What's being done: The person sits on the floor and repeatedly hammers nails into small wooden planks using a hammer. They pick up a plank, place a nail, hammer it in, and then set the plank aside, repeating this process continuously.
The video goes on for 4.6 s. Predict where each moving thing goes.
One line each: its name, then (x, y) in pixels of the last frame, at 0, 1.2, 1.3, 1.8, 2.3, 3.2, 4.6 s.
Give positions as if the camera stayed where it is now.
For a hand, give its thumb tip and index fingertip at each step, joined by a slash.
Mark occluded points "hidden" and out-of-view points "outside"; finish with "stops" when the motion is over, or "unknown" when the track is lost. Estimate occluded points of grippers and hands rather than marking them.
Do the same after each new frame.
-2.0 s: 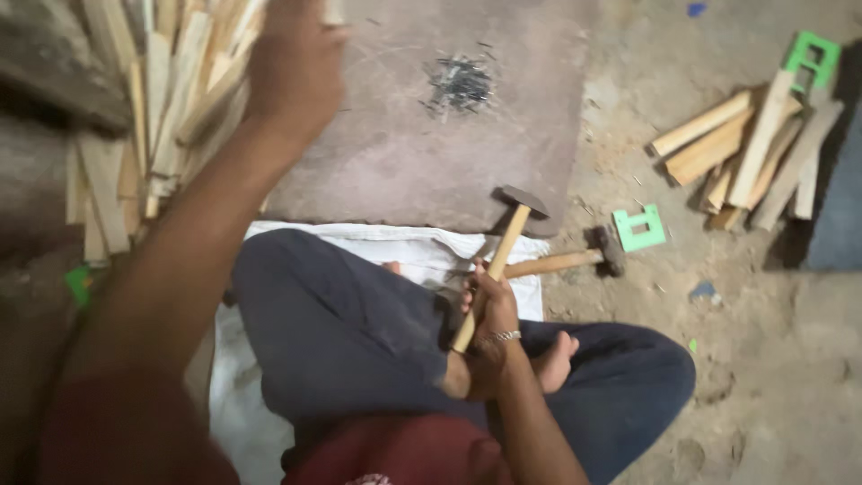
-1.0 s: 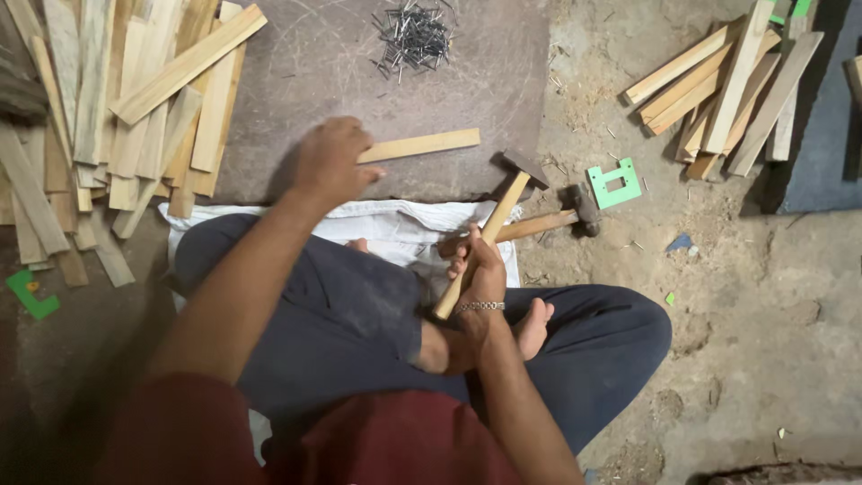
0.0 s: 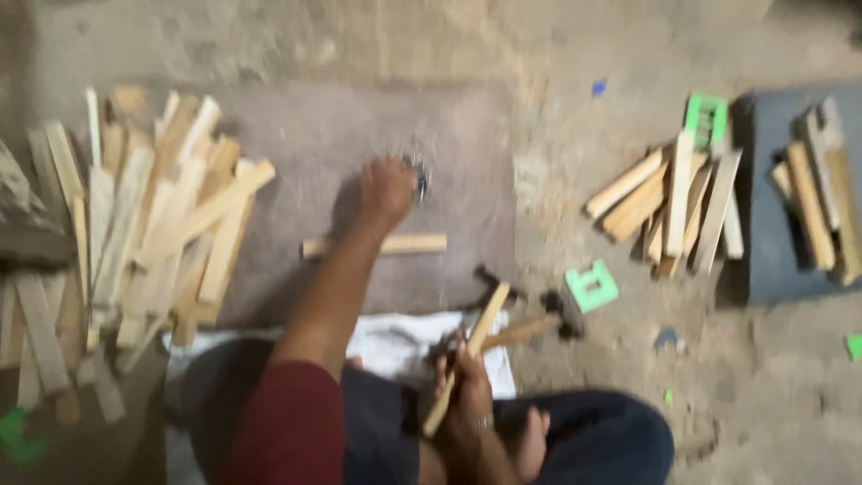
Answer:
hammer with light wooden handle: (477, 339) (460, 337) (458, 336) (461, 337) (458, 271) (462, 315) (474, 317)
wooden plank with a grey face: (374, 245) (347, 237) (346, 237) (349, 238) (345, 241) (345, 237) (353, 238)
left hand: (408, 179)/(407, 177) (409, 223)/(415, 217) (412, 220)/(418, 212) (413, 228)/(420, 218) (413, 232)/(403, 194) (403, 233)/(407, 203) (358, 209)/(356, 210)
right hand: (464, 341)/(454, 333) (457, 360)/(450, 339) (455, 367)/(450, 344) (457, 369)/(461, 340) (446, 332)/(469, 297) (447, 364)/(471, 332) (451, 348)/(483, 320)

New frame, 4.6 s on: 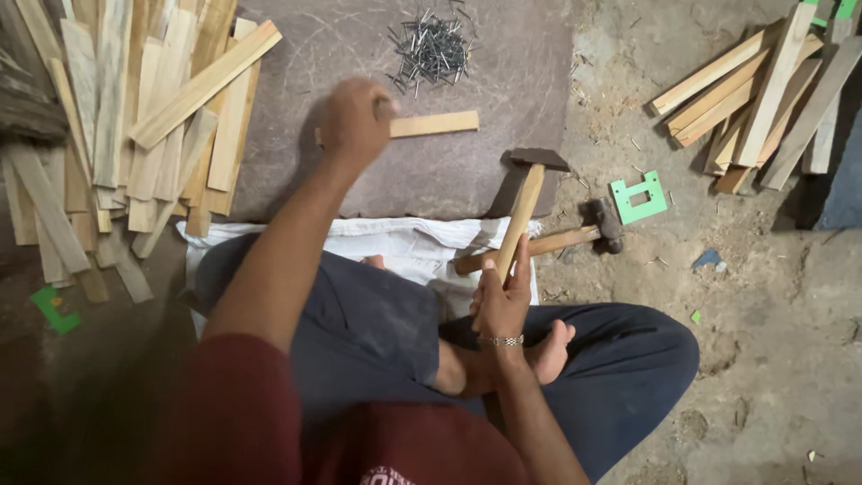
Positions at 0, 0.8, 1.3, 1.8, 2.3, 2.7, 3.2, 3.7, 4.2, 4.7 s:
hammer with light wooden handle: (516, 232) (494, 227) (502, 232) (497, 231) (488, 175) (543, 157) (487, 250) (494, 237) (480, 266) (486, 247)
wooden plank with a grey face: (397, 128) (397, 128) (394, 134) (386, 132) (368, 137) (374, 138) (376, 139) (487, 74) (623, 90) (776, 109)
left hand: (392, 99)/(389, 99) (432, 148)/(439, 126) (453, 116)/(456, 108) (453, 122)/(458, 112) (451, 131)/(439, 84) (439, 131)/(429, 78) (425, 123)/(433, 85) (465, 101)/(460, 85) (608, 165)/(607, 133) (230, 87)/(201, 57)
right hand: (488, 263)/(525, 236) (471, 263)/(502, 224) (481, 275)/(512, 239) (475, 281)/(506, 244) (473, 236)/(495, 194) (502, 229)/(535, 194) (465, 293)/(500, 258) (475, 268)/(501, 237) (468, 282)/(472, 277) (468, 276)/(489, 246)

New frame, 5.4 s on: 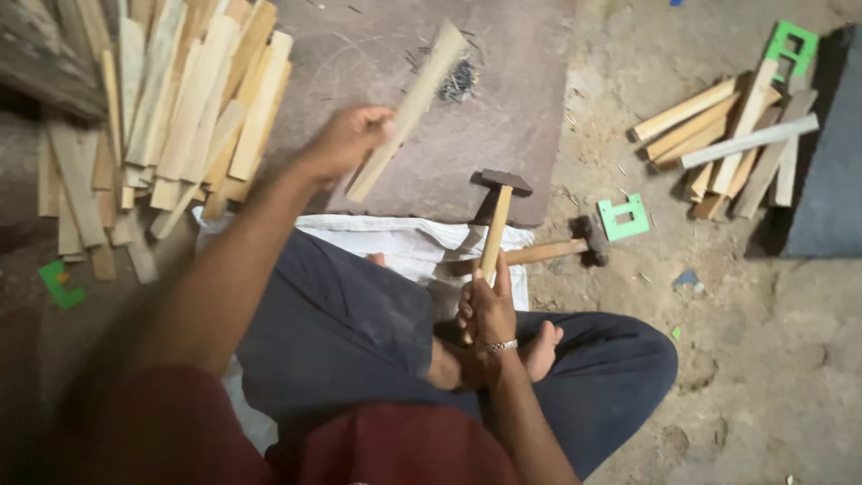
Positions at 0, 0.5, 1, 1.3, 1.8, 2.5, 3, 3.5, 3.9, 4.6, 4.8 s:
hammer with light wooden handle: (492, 249) (504, 251) (504, 251) (504, 244) (495, 227) (496, 243) (496, 245) (495, 202) (489, 183) (493, 237) (498, 237)
yellowish wooden plank: (407, 112) (413, 147) (404, 143) (404, 143) (404, 143) (386, 140) (385, 143) (381, 140) (381, 141) (384, 143) (390, 141)
left hand: (392, 128)/(401, 124) (409, 132)/(407, 124) (403, 101)/(415, 90) (407, 89)/(408, 80) (436, 164)/(435, 155) (449, 136)/(452, 125) (451, 141)/(454, 134) (452, 148)/(453, 121) (450, 146)/(443, 98) (448, 158)/(449, 127) (457, 155)/(456, 131)
right hand: (478, 272)/(496, 247) (485, 271)/(504, 250) (483, 270)/(507, 248) (479, 271)/(513, 246) (471, 259)/(507, 229) (474, 272)/(503, 246) (476, 275)/(505, 249) (476, 257)/(506, 223) (473, 239)/(493, 200) (472, 275)/(503, 245) (474, 272)/(509, 242)

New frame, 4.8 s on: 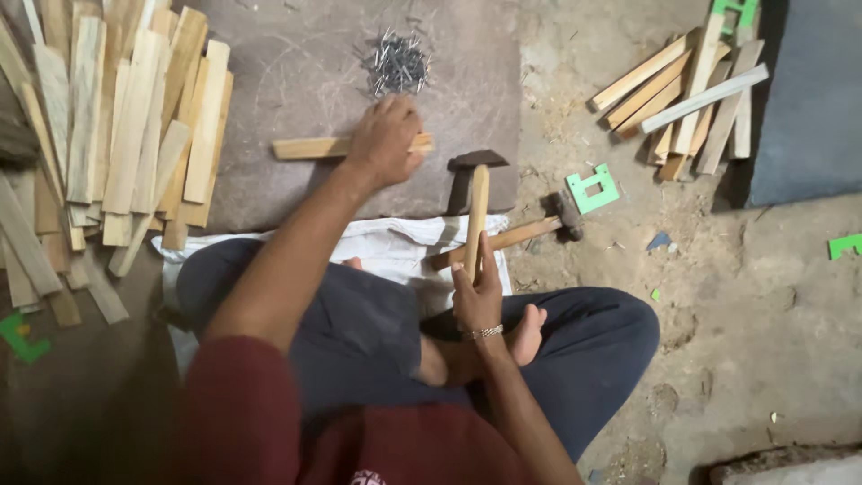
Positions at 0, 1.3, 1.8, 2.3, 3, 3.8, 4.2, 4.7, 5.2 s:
hammer with light wooden handle: (475, 229) (482, 225) (483, 226) (467, 219) (473, 227) (475, 178) (479, 159) (452, 216) (460, 226)
yellowish wooden plank: (352, 145) (366, 137) (366, 137) (366, 137) (365, 140) (350, 143) (347, 142) (338, 144) (397, 98)
left hand: (423, 152)/(419, 127) (355, 95)/(348, 90) (348, 90)/(353, 85) (407, 143)/(409, 138) (422, 135)/(421, 128) (425, 145)/(415, 109) (422, 144)/(407, 94) (407, 142)/(400, 94) (373, 127)/(369, 105)
right hand: (456, 267)/(487, 233) (456, 261)/(492, 230) (461, 259)/(495, 226) (448, 257)/(476, 219) (455, 270)/(485, 233) (461, 249)/(484, 211) (469, 233)/(488, 189) (440, 265)/(463, 229) (443, 263)/(465, 231)

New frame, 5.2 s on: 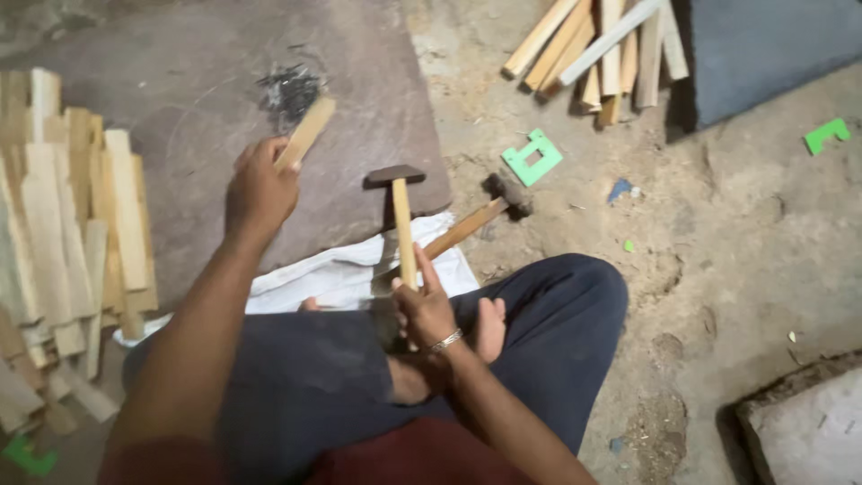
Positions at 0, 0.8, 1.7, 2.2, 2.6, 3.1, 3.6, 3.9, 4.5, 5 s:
yellowish wooden plank: (303, 136) (529, 49) stops
pale wooden plank: hidden hidden (251, 157) (331, 220) (381, 257) (284, 220) (302, 195) stops
left hand: (295, 166)/(285, 145) (152, 212)/(118, 202) (169, 169)/(176, 164) (291, 253)/(280, 247) (370, 326)/(370, 320) (314, 245)/(304, 241) (357, 196)/(349, 189) (339, 140)/(333, 137) (307, 99)/(300, 99) (335, 188)/(335, 180)

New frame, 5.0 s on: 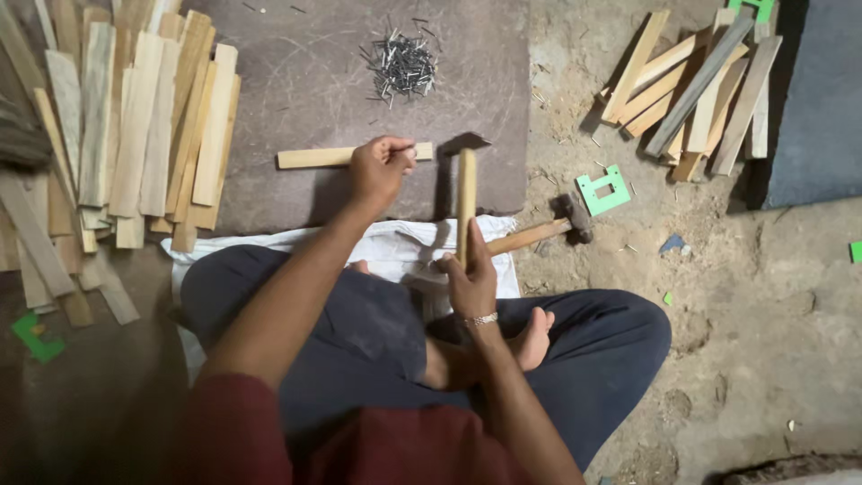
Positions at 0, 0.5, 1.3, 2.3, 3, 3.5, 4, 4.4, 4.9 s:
hammer with light wooden handle: (466, 216) (478, 214) (474, 192) (479, 190) (490, 216) (492, 212) (490, 214) (491, 214) (472, 211)
pale wooden plank: (354, 155) (355, 156) (355, 158) (364, 149) (423, 116) (404, 135) (386, 143) stops
left hand: (413, 152)/(413, 145) (427, 139)/(428, 132) (427, 150)/(430, 138) (422, 144)/(419, 110) (390, 87)/(371, 63) (379, 150)/(381, 133) (402, 72)/(392, 77) (402, 64)/(396, 68) (414, 169)/(416, 153)
right hand: (446, 256)/(473, 220) (457, 255)/(487, 221) (462, 249)/(485, 213) (462, 255)/(481, 221) (467, 252)/(497, 225) (468, 251)/(497, 230) (465, 249)/(500, 219) (466, 248)/(499, 218) (453, 249)/(481, 214)

